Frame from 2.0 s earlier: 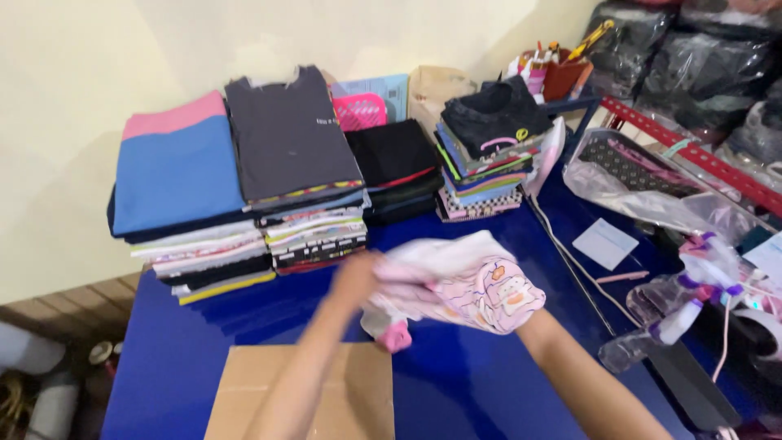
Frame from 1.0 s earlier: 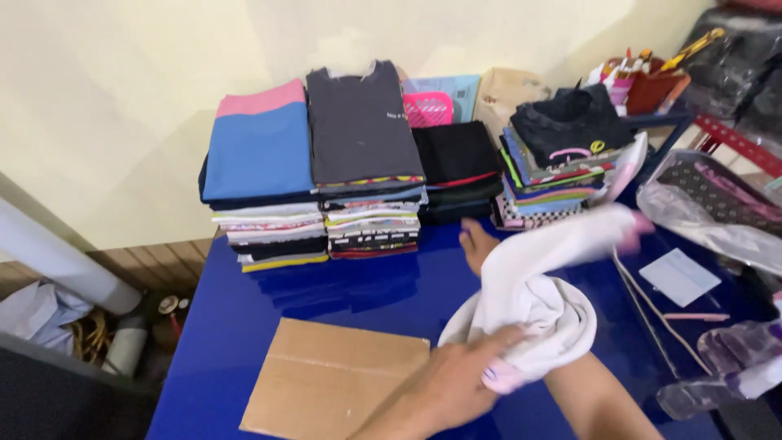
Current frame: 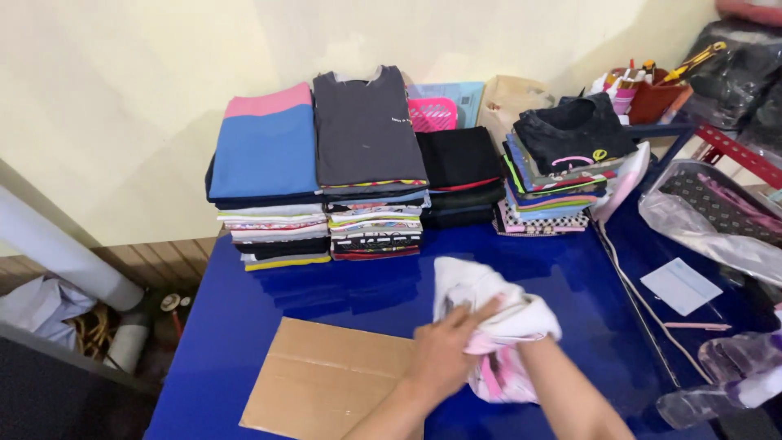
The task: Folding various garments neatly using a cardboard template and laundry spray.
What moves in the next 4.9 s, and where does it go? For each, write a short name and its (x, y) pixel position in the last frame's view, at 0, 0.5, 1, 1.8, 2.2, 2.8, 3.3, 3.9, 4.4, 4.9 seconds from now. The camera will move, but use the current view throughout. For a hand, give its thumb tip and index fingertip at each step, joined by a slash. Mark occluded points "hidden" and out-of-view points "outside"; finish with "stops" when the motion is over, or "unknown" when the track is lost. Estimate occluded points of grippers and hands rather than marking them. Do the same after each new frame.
pink patterned long-sleeve shirt: (499, 324) (521, 317) (555, 351) (529, 345) (552, 246) (438, 348) (450, 320) (463, 340) (499, 312) (473, 346)
left hand: (491, 346)/(500, 300) (525, 406)/(546, 366) (520, 406)/(526, 393) (349, 227)/(351, 225) (386, 200)/(379, 209) (508, 425)/(492, 396) (406, 321)/(400, 297) (377, 259)/(379, 253) (403, 225)/(396, 234) (431, 423)/(444, 378)
right hand: (467, 288)/(455, 284) (471, 250)/(464, 250) (469, 211)/(467, 212) (712, 325)/(712, 296) (755, 324)/(752, 316) (532, 349)/(526, 330) (539, 300)/(535, 295) (592, 308)/(592, 295) (645, 257)/(641, 261) (525, 423)/(515, 399)

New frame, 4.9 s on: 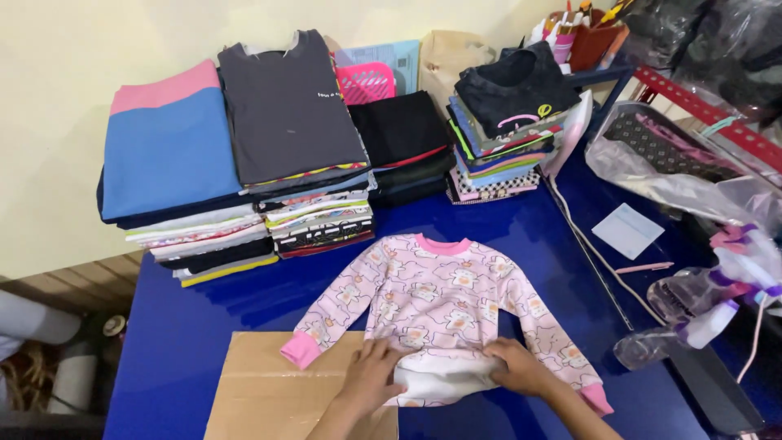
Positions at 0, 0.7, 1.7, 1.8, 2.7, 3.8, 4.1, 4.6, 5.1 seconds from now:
pink patterned long-sleeve shirt: (437, 312) (435, 328) (422, 333) (421, 337) (434, 342) (475, 307) (470, 329) (441, 299) (487, 306)
clear spray bottle with white and purple trigger: (660, 342) (660, 342) (599, 394) (609, 401) (486, 433) (587, 398) (531, 321) (520, 281) (581, 322)
left hand: (403, 393)/(412, 348) (353, 373)/(344, 351) (317, 385)/(313, 342) (325, 387)/(321, 341) (377, 408)/(386, 394) (407, 312)/(408, 311) (391, 332)/(383, 326) (394, 345)/(374, 324) (441, 353)/(436, 327)
right hand: (494, 375)/(483, 354) (634, 345)/(692, 349) (566, 381)/(568, 351) (584, 388)/(589, 378) outside/(461, 416) (568, 403)/(564, 391) (527, 334)/(509, 310) (494, 278)/(492, 270) (555, 319)/(557, 302)

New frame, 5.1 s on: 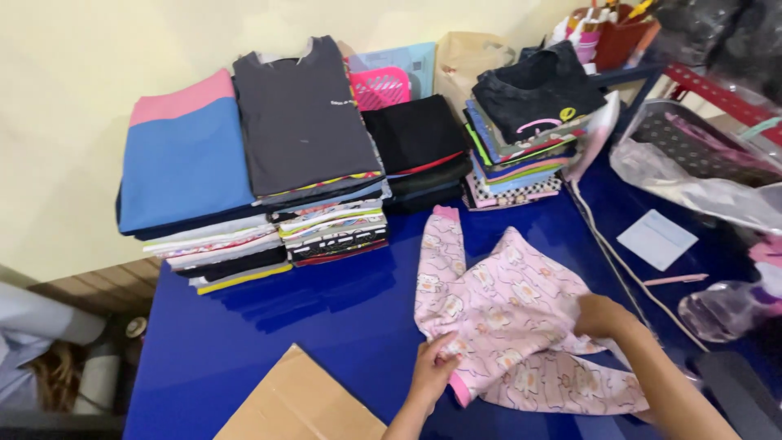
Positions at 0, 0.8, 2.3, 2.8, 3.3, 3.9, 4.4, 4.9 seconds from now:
pink patterned long-sleeve shirt: (507, 320) (446, 337) (451, 360) (452, 370) (452, 370) (445, 374) (429, 359) (412, 357)
brown cardboard folding template: (299, 403) (299, 403) (299, 430) (231, 397) (446, 367) (447, 346) (447, 346) (434, 329)
clear spray bottle with white and purple trigger: (607, 340) (569, 350) (595, 315) stops
left hand: (458, 365)/(453, 338) (370, 346)/(344, 316) (297, 383)/(264, 360) (129, 334)/(134, 341) (368, 365)/(358, 358) outside (383, 367)/(378, 363) (374, 395)/(366, 382)
right hand: (578, 334)/(581, 315) (528, 342)/(519, 321) outside/(417, 410) outside/(410, 386) (527, 367)/(539, 340) (569, 420)/(553, 396) (539, 354)/(544, 339) (507, 320)/(519, 316)

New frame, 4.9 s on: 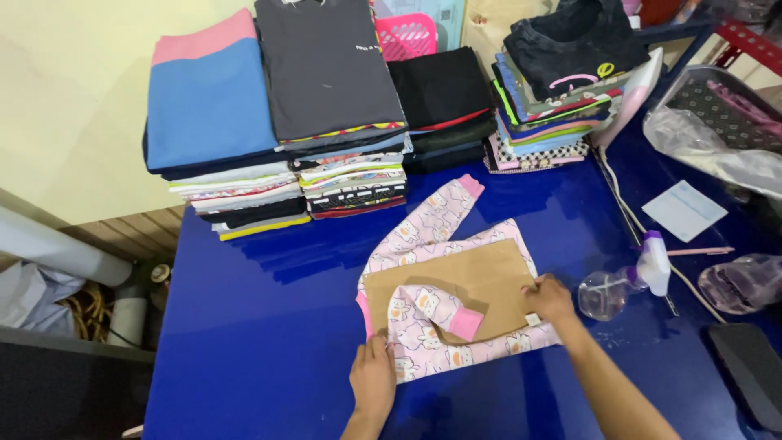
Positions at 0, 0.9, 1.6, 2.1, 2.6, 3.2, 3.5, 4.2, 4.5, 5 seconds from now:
pink patterned long-sleeve shirt: (437, 312) (434, 308) (429, 308) (433, 324) (427, 327) (401, 330) (404, 326) (406, 312) (412, 306) (401, 306)
brown cardboard folding template: (455, 288) (509, 232) (567, 244) (607, 288) (597, 295) stops
left hand: (391, 350)/(384, 337) (366, 346)/(348, 334) (371, 346)/(349, 327) (363, 359)/(340, 340) (350, 366)/(338, 359) (343, 361)/(327, 348) (346, 379)/(334, 356) (380, 358)/(375, 353) (363, 275)/(350, 253) (343, 293)/(336, 288)
right hand: (525, 286)/(537, 283) (575, 243)/(592, 227) (587, 296)/(589, 274) (560, 317)/(569, 288) (515, 370)/(521, 360) (441, 332)/(435, 299) (438, 270)/(432, 260) (472, 345)/(461, 336) (474, 269)/(466, 251) (494, 284)/(491, 276)

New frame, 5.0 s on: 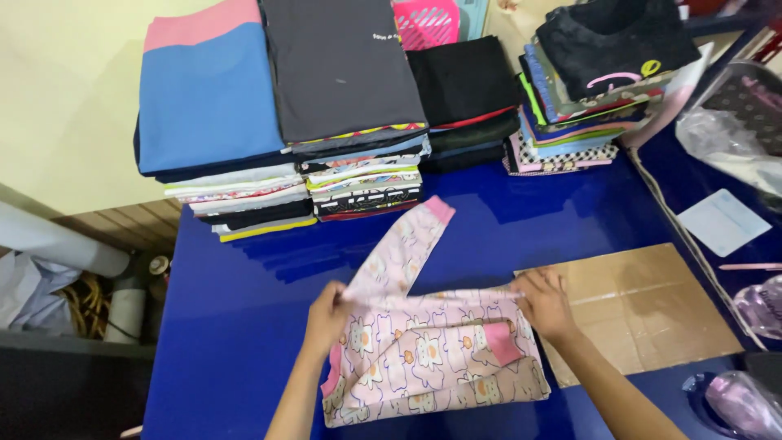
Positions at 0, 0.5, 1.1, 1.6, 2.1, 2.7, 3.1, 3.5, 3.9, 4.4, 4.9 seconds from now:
pink patterned long-sleeve shirt: (430, 348) (429, 353) (420, 366) (435, 362) (451, 374) (451, 378) (446, 368) (440, 370) (378, 381) (398, 378) (481, 354)
left hand: (353, 302)/(346, 297) (359, 334)/(357, 316) (368, 357)/(361, 331) (366, 361)/(374, 341) (398, 352)/(392, 334) (386, 339)/(391, 316) (442, 365)/(446, 326) (470, 391)/(468, 346) (460, 422)/(429, 368) (409, 386)/(425, 366) (404, 342)/(407, 331)
right hand: (519, 298)/(516, 290) (507, 303)/(496, 287) (392, 305)/(372, 300) outside/(435, 424) (514, 328)/(521, 311) (515, 326)/(513, 314) (507, 336)/(539, 310) (509, 335)/(520, 331) (404, 351)/(414, 325) (425, 345)/(419, 344) (480, 399)/(458, 364)

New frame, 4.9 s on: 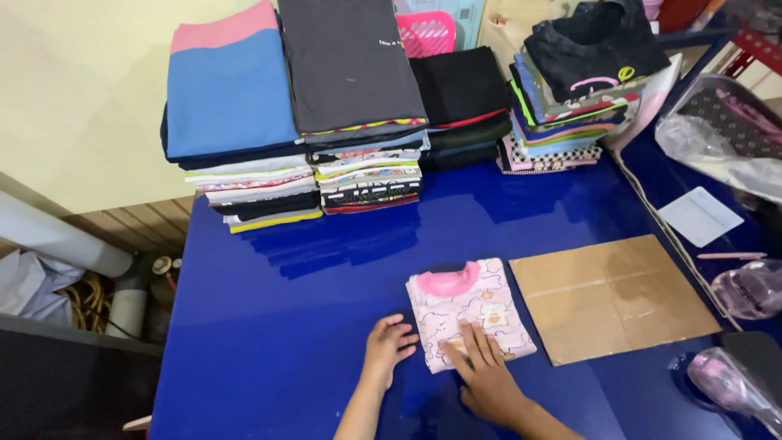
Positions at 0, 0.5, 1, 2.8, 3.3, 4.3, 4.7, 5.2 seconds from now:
pink patterned long-sleeve shirt: (468, 314) (467, 313) (481, 301) (613, 0) (716, 8) stops
left hand: (399, 326)/(402, 318) (437, 352)/(416, 332) (426, 313)/(407, 291) (459, 282)/(454, 273) (695, 362)/(704, 346) outside outside (688, 370)/(711, 343)
right hand: (469, 371)/(449, 336) (508, 327)/(517, 309) (455, 332)/(453, 294) (571, 99)/(602, 45) (725, 416)/(751, 401) outside outside outside

